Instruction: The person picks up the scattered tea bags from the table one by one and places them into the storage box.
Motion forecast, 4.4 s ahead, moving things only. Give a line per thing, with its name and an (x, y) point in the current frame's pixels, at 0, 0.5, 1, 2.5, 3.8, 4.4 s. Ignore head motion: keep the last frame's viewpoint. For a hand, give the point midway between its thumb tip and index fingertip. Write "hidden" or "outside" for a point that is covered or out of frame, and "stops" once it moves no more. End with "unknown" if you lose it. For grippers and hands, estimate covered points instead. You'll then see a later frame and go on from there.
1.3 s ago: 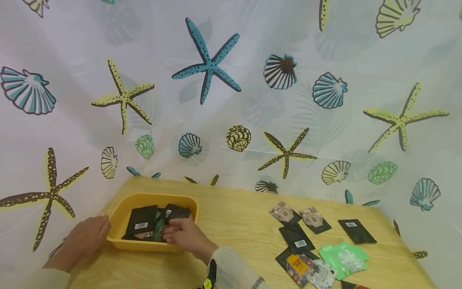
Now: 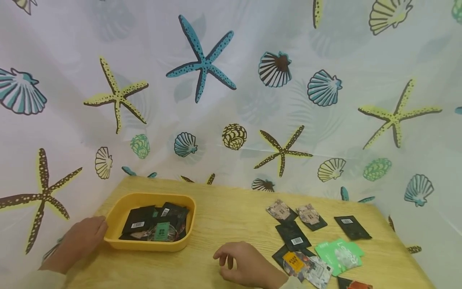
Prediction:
black tea bag with barcode: (293, 235) (293, 235) (293, 235) (293, 235) (263, 221) (188, 210)
left hand: (112, 221) (120, 219) stops

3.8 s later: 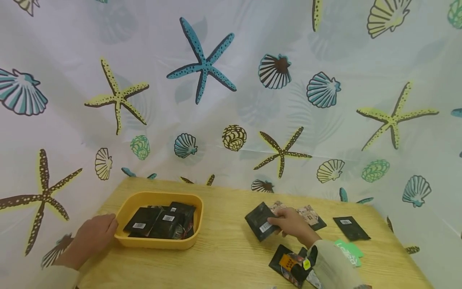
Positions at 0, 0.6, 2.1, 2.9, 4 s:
black tea bag with barcode: (263, 222) (188, 211) (152, 220) stops
black tea bag with orange label: (287, 264) (287, 264) (288, 265) (270, 250) (181, 226)
right hand: (269, 218) (203, 210) (295, 247) (275, 241) (207, 220)

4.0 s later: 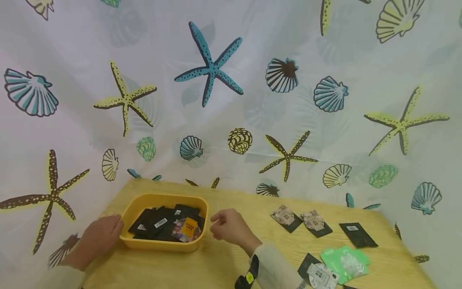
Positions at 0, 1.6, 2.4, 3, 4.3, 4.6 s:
white and black tea bag: hidden hidden (175, 216) (166, 211) stops
white and black tea bag: (318, 273) (318, 273) (318, 273) (318, 273) (301, 269) (266, 236)

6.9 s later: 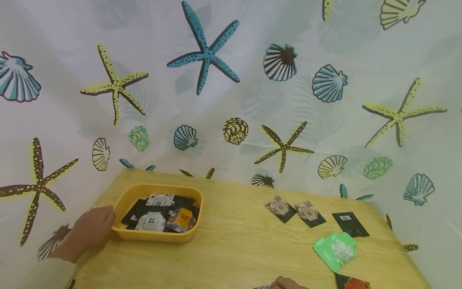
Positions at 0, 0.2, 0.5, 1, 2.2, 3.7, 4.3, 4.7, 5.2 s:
black tea bag with barcode: hidden hidden hidden (272, 284) (168, 203) stops
white and black tea bag: hidden hidden hidden (253, 284) hidden (255, 277) (204, 228) (156, 208) (140, 213)

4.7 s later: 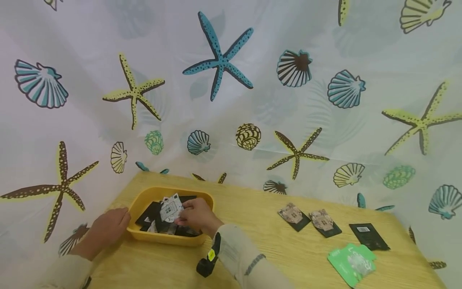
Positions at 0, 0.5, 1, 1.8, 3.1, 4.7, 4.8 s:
white and black tea bag: (169, 211) (154, 215) (154, 215) (154, 215) (154, 215) hidden hidden
black tea bag with brown pattern: hidden hidden outside (272, 288) (162, 211) stops
black tea bag with red label: outside outside outside outside hidden hidden (322, 288)
right hand: (185, 205) (207, 214) (275, 274) (271, 285) (200, 205) unknown

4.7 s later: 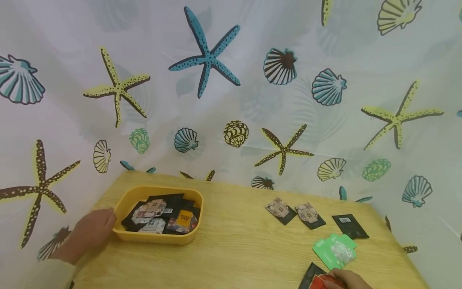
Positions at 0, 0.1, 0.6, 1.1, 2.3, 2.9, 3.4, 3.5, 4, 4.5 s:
black tea bag with red label: hidden (308, 277) (244, 228) (183, 210) (183, 223) stops
bright green tea packet: (335, 250) (335, 250) (335, 250) (335, 250) (333, 252) (327, 254) (274, 226) (246, 218) (177, 211) (159, 214)

